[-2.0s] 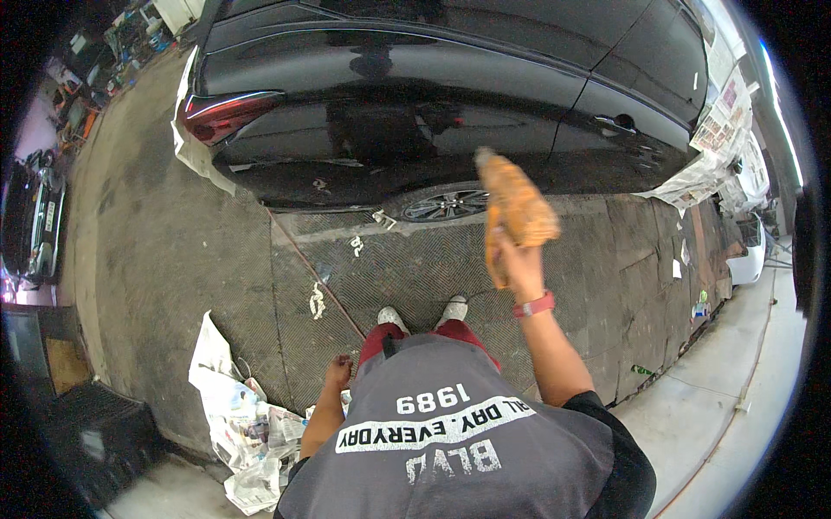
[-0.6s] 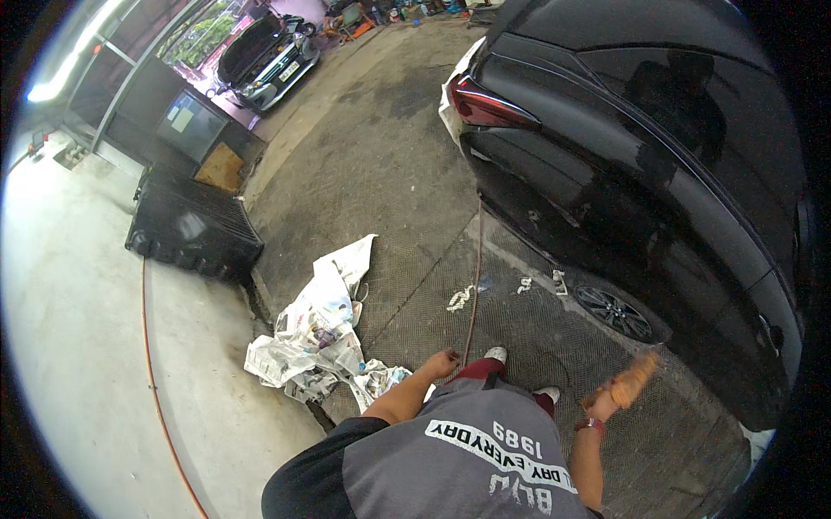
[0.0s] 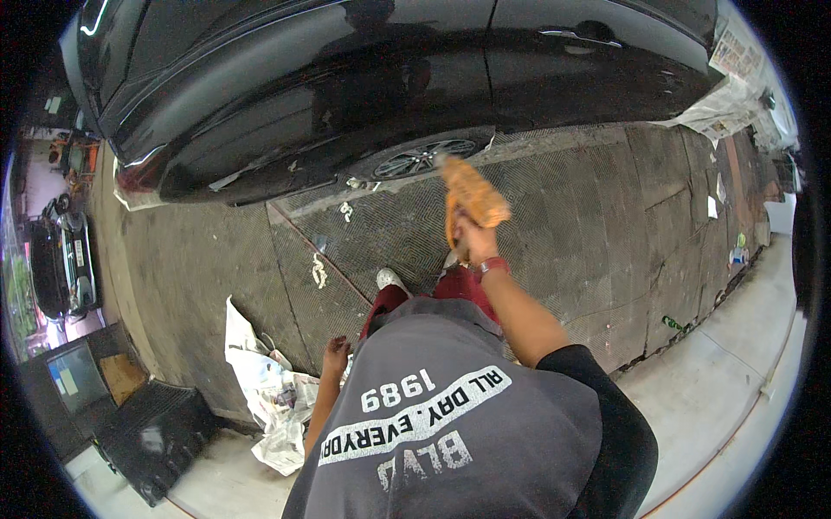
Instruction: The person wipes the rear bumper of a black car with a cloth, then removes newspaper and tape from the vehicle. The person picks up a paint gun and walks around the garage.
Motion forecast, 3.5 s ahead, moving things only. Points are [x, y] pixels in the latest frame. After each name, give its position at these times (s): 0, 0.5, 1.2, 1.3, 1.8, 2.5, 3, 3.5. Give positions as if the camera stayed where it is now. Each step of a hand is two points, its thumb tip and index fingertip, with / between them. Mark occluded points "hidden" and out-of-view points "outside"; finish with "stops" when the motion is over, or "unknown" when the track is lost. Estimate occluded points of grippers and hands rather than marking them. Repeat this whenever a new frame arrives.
orange heat gun: [473, 196] [570, 178] [314, 243] [333, 226] [507, 185] [277, 217] [534, 154] [218, 224]
left hand: [347, 342]/[345, 337] [341, 335]/[337, 327] [342, 339]/[339, 335] [341, 341]/[340, 336] [335, 340]/[334, 334] [335, 338]/[334, 332] [323, 312]/[323, 306] [328, 335]/[329, 332]
right hand: [457, 217]/[460, 209] [544, 180]/[545, 179] [325, 268]/[328, 244] [337, 256]/[342, 232] [467, 205]/[480, 195] [276, 251]/[280, 228] [494, 161]/[499, 169] [223, 260]/[221, 236]

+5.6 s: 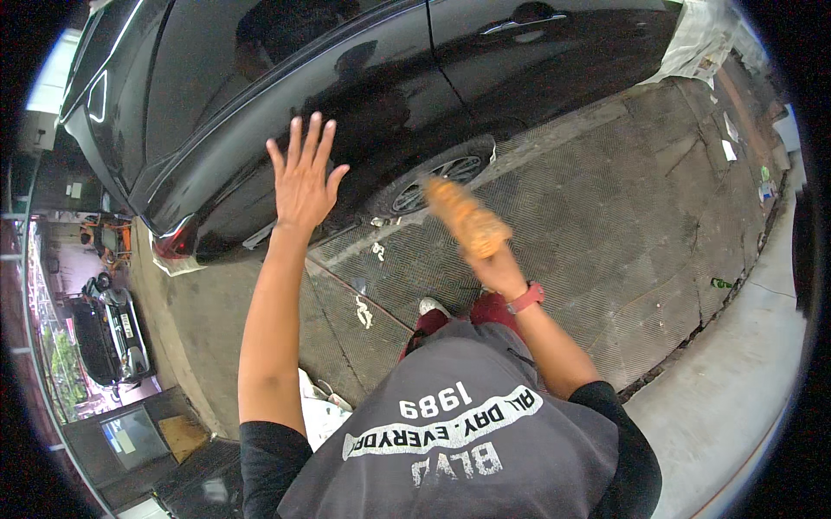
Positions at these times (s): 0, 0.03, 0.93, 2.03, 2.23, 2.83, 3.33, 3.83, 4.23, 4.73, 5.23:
orange heat gun: [465, 219] [480, 211] [530, 196] [565, 155] [562, 154] [419, 244] [473, 196] [446, 202] [346, 263] [490, 172] [390, 212]
left hand: [343, 167]/[329, 125] [352, 156]/[341, 112] [338, 121]/[324, 80] [357, 391]/[336, 385] [373, 409]/[363, 406] [349, 358]/[343, 347] [336, 376]/[335, 375] [356, 353]/[357, 348] [364, 366]/[364, 362] [370, 364]/[372, 362] [375, 364]/[372, 359]
right hand: [459, 255]/[461, 230] [472, 244]/[476, 222] [514, 218]/[519, 208] [549, 162]/[550, 164] [544, 164]/[546, 165] [413, 267]/[411, 245] [460, 221]/[465, 209] [438, 231]/[444, 216] [353, 289]/[351, 267] [480, 200]/[484, 195] [389, 242]/[397, 221]

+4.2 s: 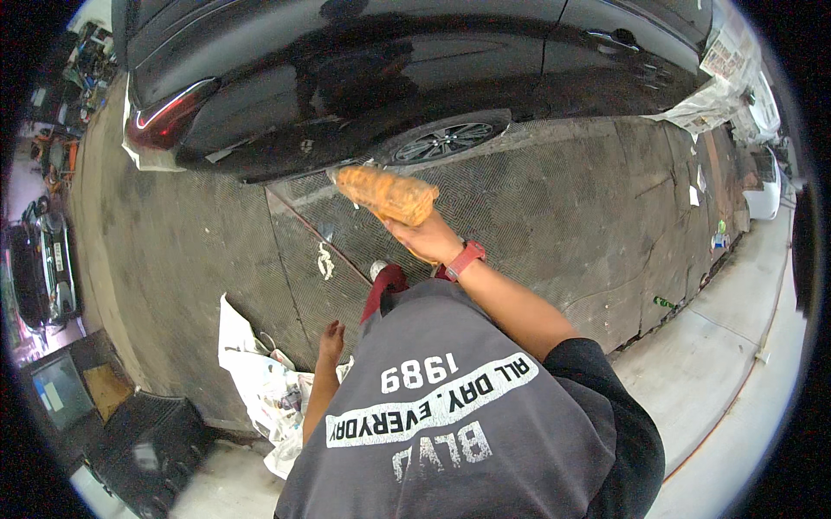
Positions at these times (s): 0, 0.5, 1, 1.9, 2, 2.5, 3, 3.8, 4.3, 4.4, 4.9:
orange heat gun: [386, 195] [555, 144] [464, 149] [563, 131] [602, 129] [411, 146] [240, 173] [613, 100] [300, 127] [249, 151] [246, 123]
left hand: [341, 324]/[338, 320] [346, 323]/[344, 320] [350, 323]/[344, 318] [345, 311]/[340, 308] [345, 302]/[344, 299] [339, 308]/[336, 307] [343, 323]/[342, 323] [337, 294]/[336, 292] [344, 318]/[341, 316] stops
right hand: [390, 225]/[389, 201] [540, 165]/[542, 163] [455, 180]/[464, 161] [546, 152]/[548, 158] [580, 140]/[583, 147] [401, 188]/[408, 163] [245, 216]/[247, 209] [582, 104]/[583, 112] [294, 175]/[297, 151] [249, 196]/[251, 174] [253, 166]/[261, 155]

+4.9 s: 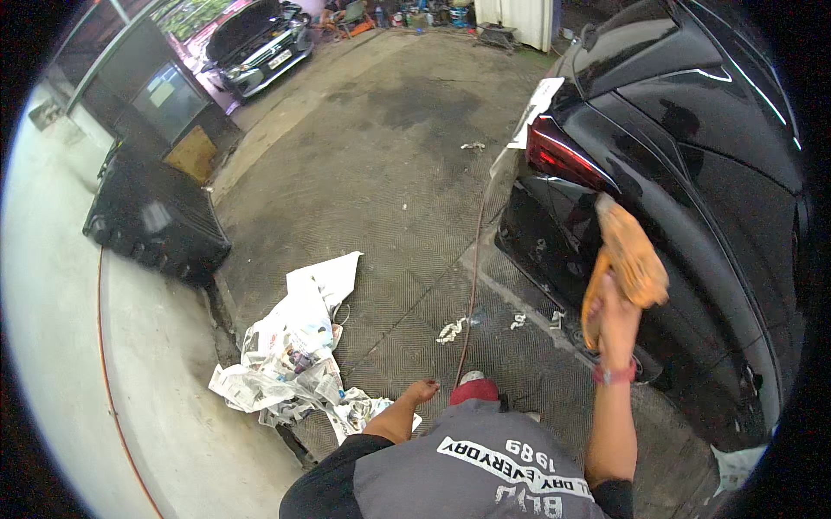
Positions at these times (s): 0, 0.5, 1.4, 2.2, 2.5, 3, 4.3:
orange heat gun: [628, 254] [726, 411] [686, 279] [713, 384] [655, 320] [551, 262] [583, 358]
left hand: [440, 384]/[434, 383] [464, 378]/[457, 374] [442, 382]/[440, 379] [452, 378]/[447, 373] [450, 382]/[442, 377] [435, 384]/[431, 382] [437, 379]/[434, 374]
right hand: [608, 278]/[609, 275] [713, 411]/[705, 415] [664, 296]/[661, 295] [692, 391]/[694, 389] [630, 336]/[641, 325] [540, 289]/[549, 273] [569, 381]/[576, 367]

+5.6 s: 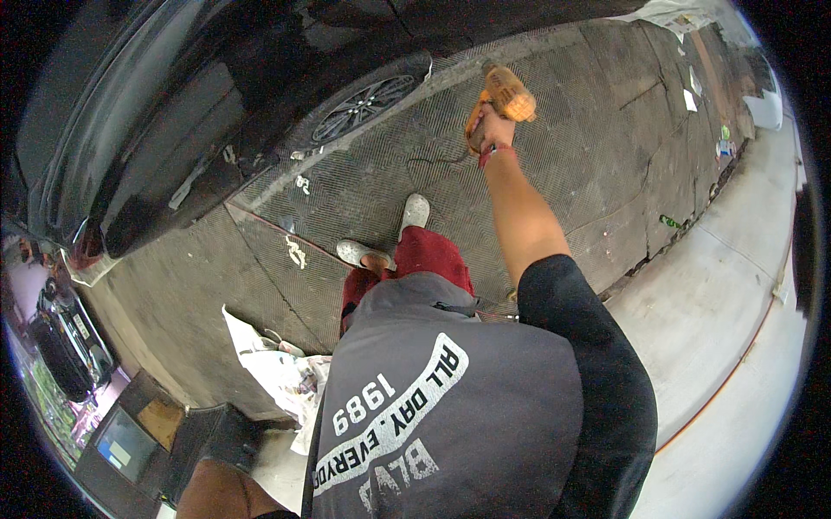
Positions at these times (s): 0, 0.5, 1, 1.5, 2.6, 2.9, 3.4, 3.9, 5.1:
orange heat gun: [506, 95] [317, 205] [471, 127] [263, 235] [224, 261] [192, 269] [393, 92] [127, 323] [609, 255]
left hand: [283, 455]/[244, 467] [286, 487]/[236, 504] [182, 377]/[151, 366] [332, 328]/[327, 321] [314, 315]/[312, 310] [317, 327]/[315, 323] [275, 300]/[277, 296] [294, 313]/[295, 310] [335, 232]/[330, 231]
right hand: [483, 104]/[485, 104] [333, 227]/[329, 210] [437, 155]/[449, 140] [289, 252]/[284, 236] [262, 277]/[254, 257] [229, 282]/[217, 254] [328, 138]/[342, 134] [158, 324]/[148, 300] [582, 259]/[588, 248]

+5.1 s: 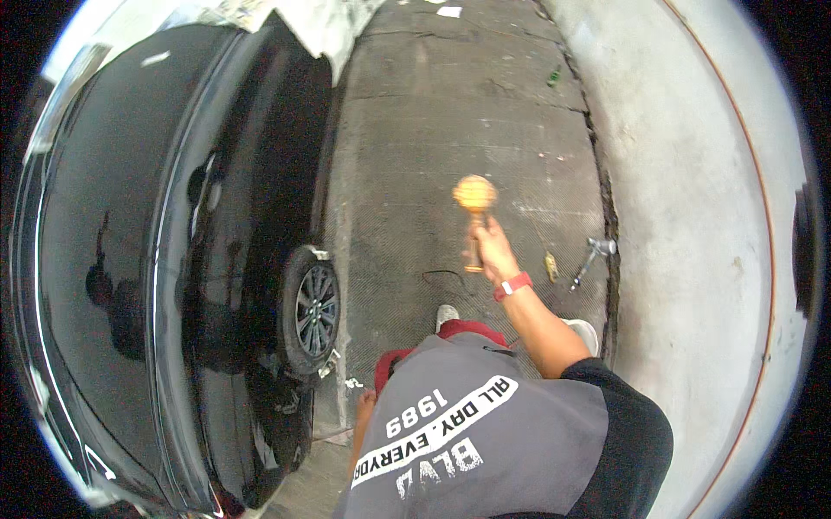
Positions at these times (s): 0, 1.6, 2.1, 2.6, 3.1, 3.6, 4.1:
orange heat gun: [475, 199] [505, 134] [499, 128] [499, 128] hidden hidden hidden
left hand: [374, 391]/[374, 393] [529, 171]/[525, 178] [533, 154]/[529, 164] [433, 84]/[428, 101] outside/[424, 7] [433, 3]/[430, 11] outside/[422, 6]
right hand: [471, 226]/[473, 212] [507, 158]/[508, 154] [512, 166]/[509, 166] [553, 88]/[556, 91] [533, 60]/[537, 66] [521, 2]/[524, 4] outside

